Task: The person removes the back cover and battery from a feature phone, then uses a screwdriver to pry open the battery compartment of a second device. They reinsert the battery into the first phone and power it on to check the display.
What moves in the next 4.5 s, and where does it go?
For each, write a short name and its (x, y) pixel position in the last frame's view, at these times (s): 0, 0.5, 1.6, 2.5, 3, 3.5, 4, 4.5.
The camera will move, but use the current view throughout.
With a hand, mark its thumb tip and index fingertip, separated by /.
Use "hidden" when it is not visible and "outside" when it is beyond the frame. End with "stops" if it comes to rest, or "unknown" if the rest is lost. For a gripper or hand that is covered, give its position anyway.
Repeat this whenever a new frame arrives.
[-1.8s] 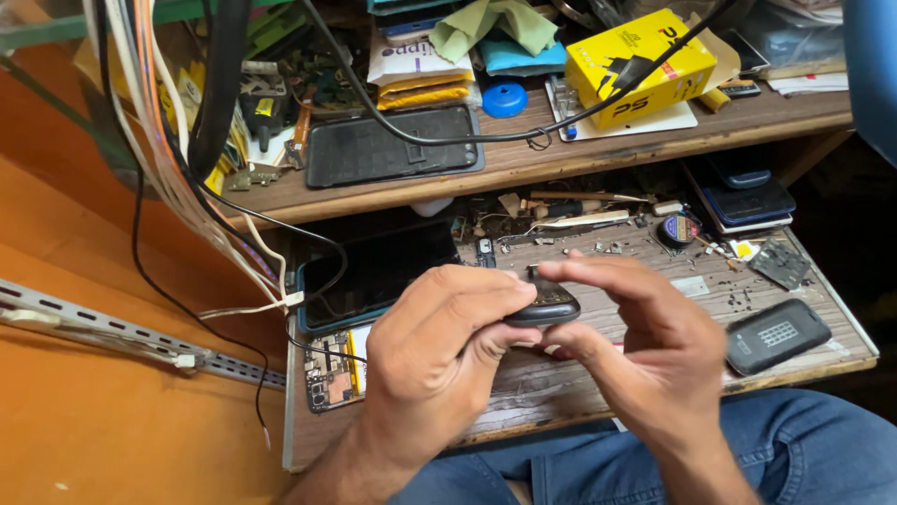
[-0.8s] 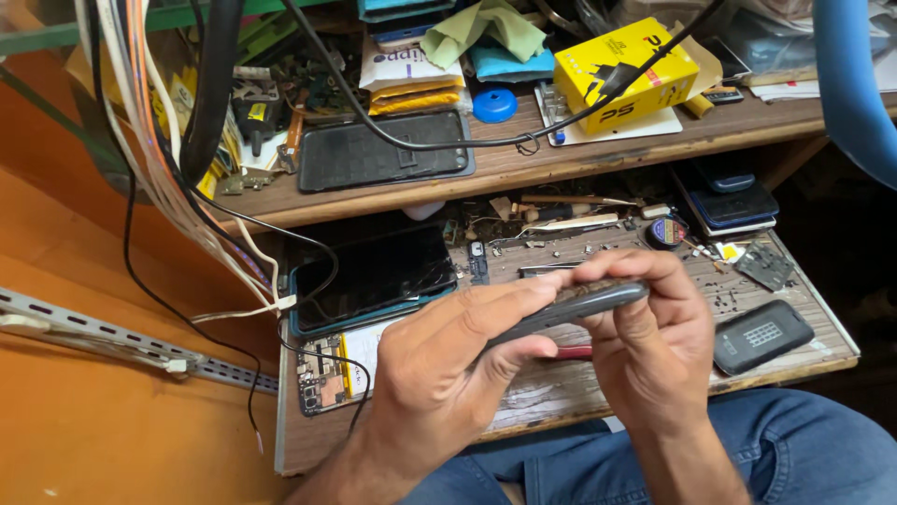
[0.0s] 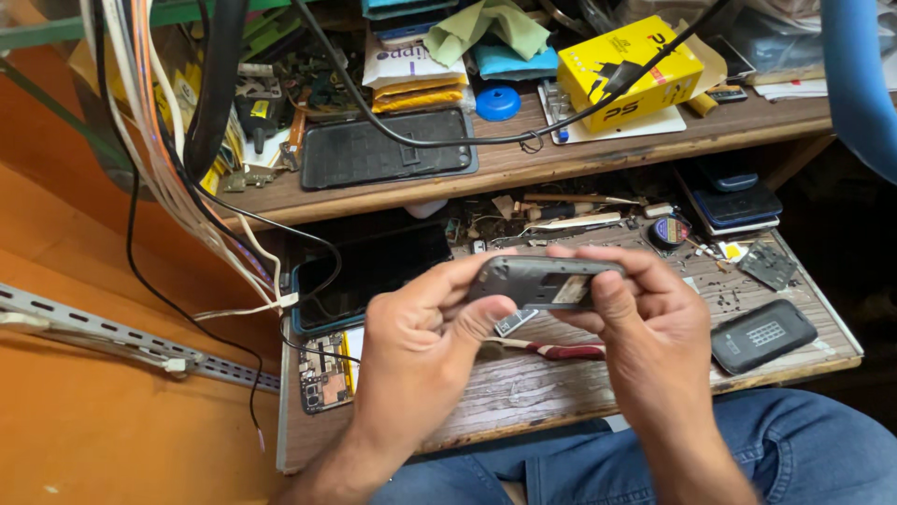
dark grey feature phone: (547, 283) (460, 301) (578, 350) (560, 341) (550, 319) (551, 317) (560, 319) (560, 322)
black precision screwdriver: (559, 270) (559, 270) (625, 202) (572, 246) (609, 275) (601, 284) (604, 287) (595, 292)
left hand: (513, 300)/(513, 253) (472, 266)/(451, 230) (572, 375)/(565, 328) (579, 362)/(556, 279) (582, 337)/(567, 300) (582, 334)/(561, 291) (582, 339)/(568, 291) (588, 347)/(571, 295)
right hand: (605, 275)/(585, 257) (574, 376)/(574, 338) (650, 223)/(638, 205) (575, 273)/(595, 263) (617, 312)/(618, 297) stops

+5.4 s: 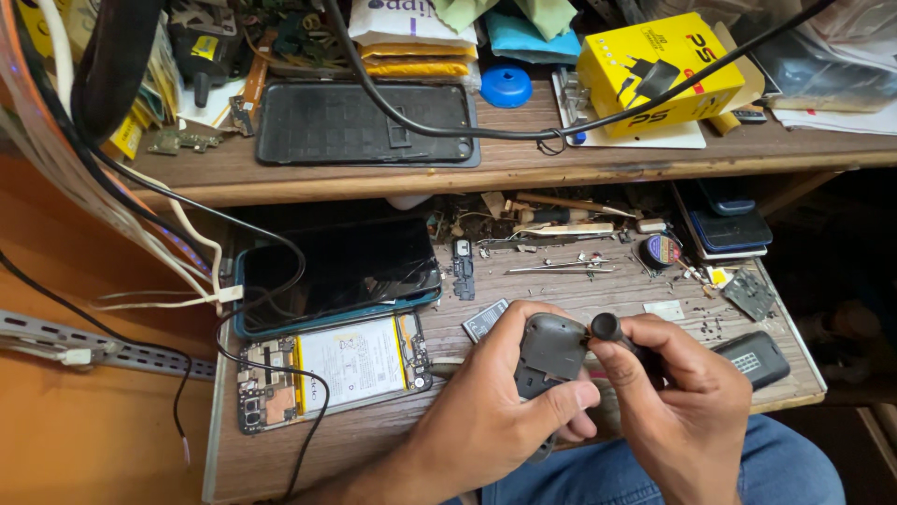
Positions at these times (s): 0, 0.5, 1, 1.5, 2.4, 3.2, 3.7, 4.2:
dark grey feature phone: (545, 368) (556, 369) (548, 391) (524, 401) (520, 407) stops
black precision screwdriver: (619, 338) (629, 359) (628, 332) (740, 354) (636, 377) (619, 367) (627, 346) (625, 348)
left hand: (588, 389)/(576, 335) (588, 394)/(571, 331) (592, 403)/(600, 341) (505, 301)/(572, 337) (509, 310)/(562, 343) stops
right hand: (602, 347)/(606, 329) (606, 367)/(616, 348) (607, 351)/(611, 347) (713, 346)/(800, 335) (641, 399)/(691, 341) (599, 354)/(654, 301) (616, 364)/(663, 299) (595, 368)/(653, 303)

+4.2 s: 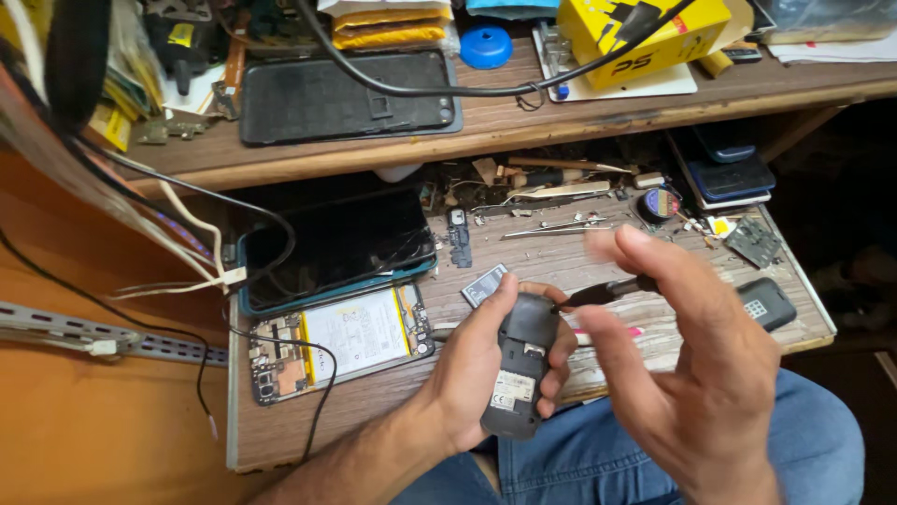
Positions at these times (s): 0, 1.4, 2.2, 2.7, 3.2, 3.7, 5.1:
dark grey feature phone: (520, 365) (519, 367) (536, 368) (536, 373) (539, 380) (534, 390) (535, 392)
black precision screwdriver: (610, 290) (564, 250) (605, 341) (622, 320) (653, 276) (669, 318) (650, 311)
left hand: (503, 273)/(561, 303) (497, 287)/(583, 308) (525, 294)/(585, 296) (528, 294)/(587, 328) (528, 297)/(602, 312) (527, 306)/(598, 312) (528, 306)/(596, 311)
right hand: (584, 314)/(632, 243) (553, 262)/(569, 250) (574, 314)/(563, 297) (579, 321)/(564, 301) (642, 295)/(640, 236) (652, 318)/(807, 271) (613, 324)/(732, 253)

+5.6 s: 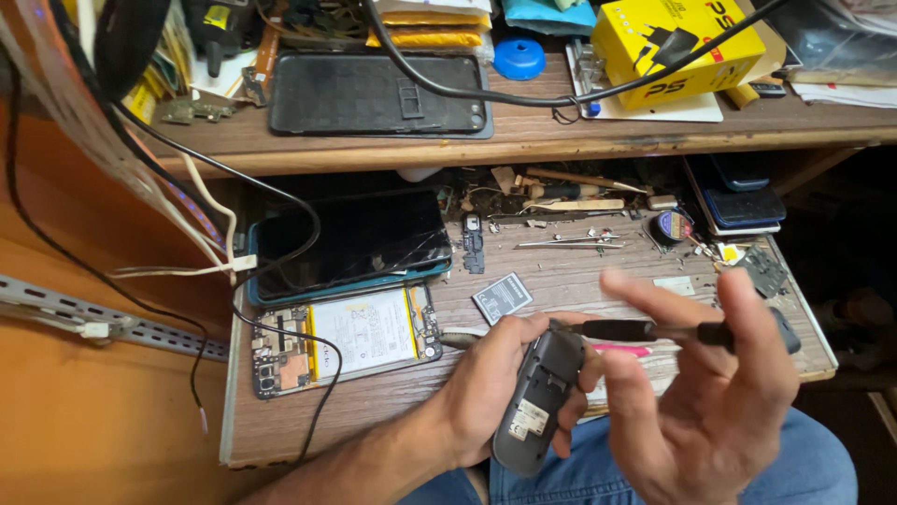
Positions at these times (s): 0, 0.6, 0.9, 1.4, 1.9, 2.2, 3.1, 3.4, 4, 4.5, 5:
dark grey feature phone: (538, 401) (534, 401) (536, 401) (534, 404) (538, 410) (536, 409) (472, 332) (484, 336) (529, 404) (527, 409) (537, 409)
black precision screwdriver: (653, 331) (639, 329) (628, 327) (646, 333) (645, 343) (630, 339) (579, 268) (556, 266) (594, 355) (598, 375) (772, 337)
left hand: (535, 316)/(600, 334) (535, 315)/(595, 337) (537, 312)/(593, 361) (529, 326)/(587, 352) (535, 326)/(593, 358) (535, 320)/(583, 378) (436, 266)/(508, 233) (459, 271)/(519, 238) (527, 316)/(592, 316) (534, 319)/(590, 353) (544, 345)/(612, 332)
right hand: (617, 347)/(736, 289) (613, 338)/(711, 296) (592, 345)/(681, 288) (591, 332)/(695, 280) (596, 338)/(693, 295) (588, 340)/(672, 296) (560, 275)/(560, 259) (547, 281)/(556, 258) (578, 343)/(563, 327) (574, 364)/(560, 348) (745, 347)/(761, 305)

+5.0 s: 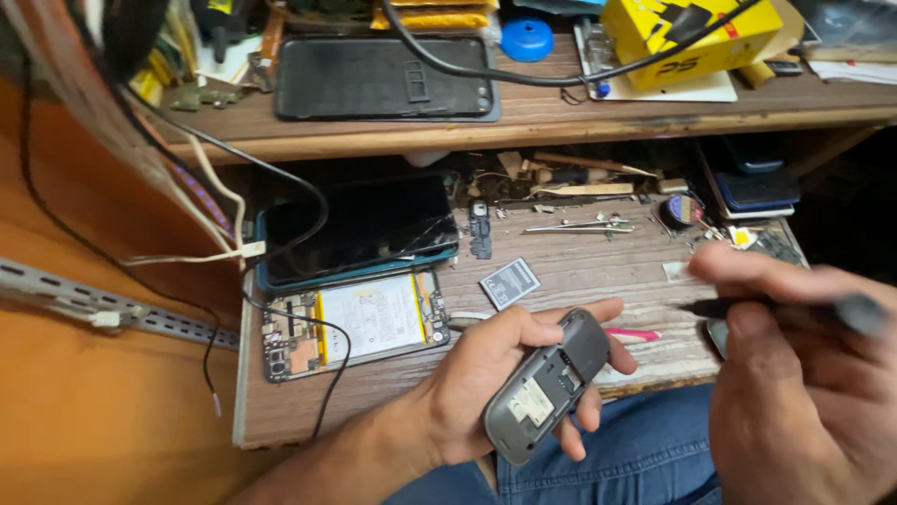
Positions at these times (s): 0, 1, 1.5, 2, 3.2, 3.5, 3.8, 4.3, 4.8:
dark grey feature phone: (545, 386) (541, 392) (546, 395) (544, 393) (535, 384) (538, 389) (535, 378) (488, 301) (469, 292)
black precision screwdriver: (778, 310) (697, 357) (689, 384) (667, 384) (658, 377) (662, 394) (669, 380) (581, 257) (613, 249)
left hand: (552, 323)/(618, 312) (537, 330)/(611, 319) (543, 330)/(602, 313) (551, 330)/(617, 320) (537, 314)/(589, 333) (537, 324)/(585, 287) (539, 314)/(595, 279) (456, 227)/(514, 197) (412, 222)/(482, 176)
right hand: (751, 320)/(767, 280) (667, 376)/(811, 304) (636, 389)/(782, 364) (649, 379)/(745, 352) (604, 381)/(734, 344) (618, 400)/(720, 383) (629, 375)/(744, 358) (605, 276)/(585, 248) (518, 313)/(527, 279)

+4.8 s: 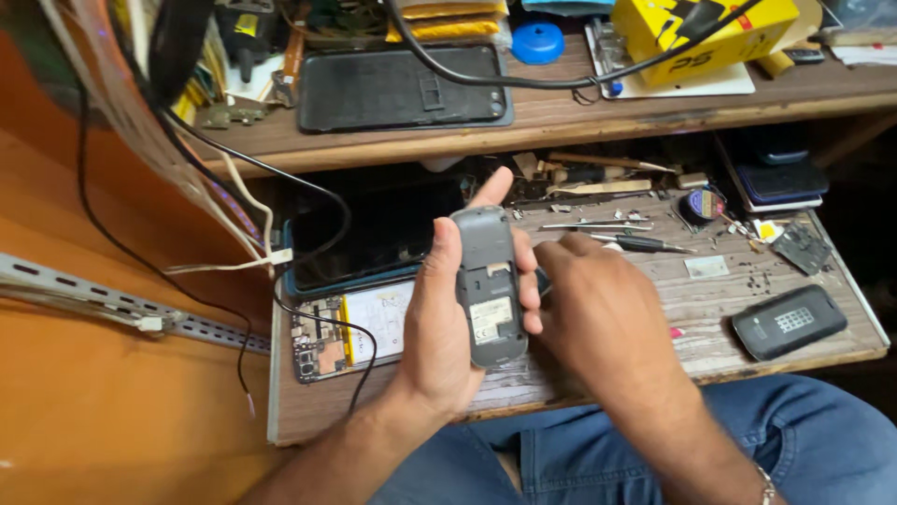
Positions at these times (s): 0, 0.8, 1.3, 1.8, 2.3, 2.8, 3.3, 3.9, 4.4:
dark grey feature phone: (489, 286) (527, 299) (531, 331) (523, 327) (549, 334) (568, 372) (608, 374) (547, 327) (478, 242)
small phone battery: (542, 282) (524, 330) (530, 350) (526, 340) (552, 347) hidden hidden hidden hidden
black feature phone back cover: (789, 321) (789, 321) (789, 321) (787, 328) (757, 369) (576, 372) (619, 380) (553, 338) hidden
left hand: (432, 220)/(499, 175) (475, 241)/(549, 204) (498, 257)/(575, 246) (490, 248)/(568, 260) (522, 260)/(602, 279) (540, 283)/(619, 347) (600, 444)/(599, 270) (543, 374)/(566, 343) (484, 286)/(451, 164)
right hand: (537, 307)/(546, 274) (543, 370)/(529, 322) (550, 389)/(615, 311) (741, 357)/(798, 310) (840, 359)/(845, 345) (605, 328)/(602, 285) (637, 377)/(629, 317) (603, 381)/(624, 345) (395, 474)/(382, 439)

